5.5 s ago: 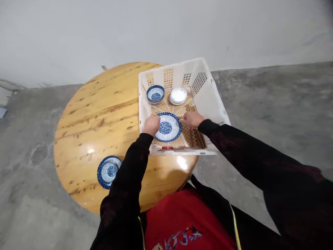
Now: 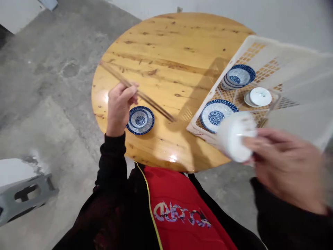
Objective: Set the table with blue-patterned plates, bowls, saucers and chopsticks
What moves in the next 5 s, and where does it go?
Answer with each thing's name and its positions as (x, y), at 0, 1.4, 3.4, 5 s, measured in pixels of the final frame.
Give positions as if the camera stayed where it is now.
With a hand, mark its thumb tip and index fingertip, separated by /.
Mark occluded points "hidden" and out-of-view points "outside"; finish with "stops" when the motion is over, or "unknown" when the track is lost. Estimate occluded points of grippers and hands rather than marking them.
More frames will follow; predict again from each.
pair of wooden chopsticks: (137, 92) (145, 134) (160, 134) (161, 132)
left hand: (139, 86)/(137, 87) (142, 128)/(143, 128) (150, 123)/(150, 124) (128, 121)/(129, 125)

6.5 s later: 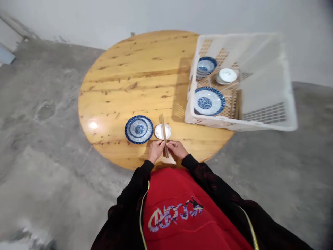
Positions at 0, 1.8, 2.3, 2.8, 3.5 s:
blue-patterned plate: (207, 102) (214, 101) (217, 97) (245, 87) (115, 197)
left hand: (163, 142)/(163, 148) (204, 96)/(201, 98) (211, 89)/(206, 87) (212, 82)/(211, 89) (100, 187)/(98, 197)

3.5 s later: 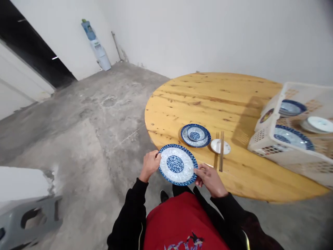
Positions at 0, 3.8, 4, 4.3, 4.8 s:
blue-patterned plate: (176, 165) hidden (172, 94) stops
right hand: (192, 168)/(198, 171) (167, 106)/(165, 107) (168, 101)/(167, 103) (168, 104)/(166, 104) (163, 108)/(161, 107)

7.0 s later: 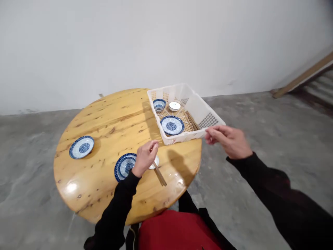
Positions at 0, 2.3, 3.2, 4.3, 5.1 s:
blue-patterned bowl: (159, 105) (162, 187) outside (77, 146) (84, 147)
left hand: (157, 146)/(160, 145) (161, 194)/(145, 180) outside (75, 145)/(71, 146) (80, 145)/(79, 147)
right hand: (205, 131)/(206, 136) (168, 174)/(170, 165) (74, 247)/(83, 238) (89, 150)/(91, 147) (93, 152)/(98, 149)

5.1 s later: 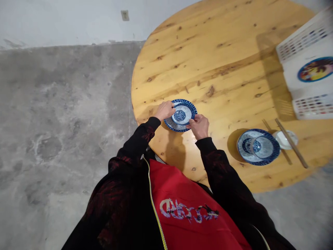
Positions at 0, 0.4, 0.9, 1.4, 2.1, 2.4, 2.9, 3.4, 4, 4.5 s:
left hand: (172, 110)/(173, 114) (171, 110)/(172, 114) (171, 110)/(172, 113) (173, 104)/(175, 104) (276, 205)/(272, 203) outside/(330, 243) outside outside outside outside
right hand: (188, 120)/(190, 116) (189, 121)/(190, 117) (188, 120)/(188, 119) (206, 136)/(202, 139) (278, 220)/(258, 208) outside/(291, 230) outside outside outside outside

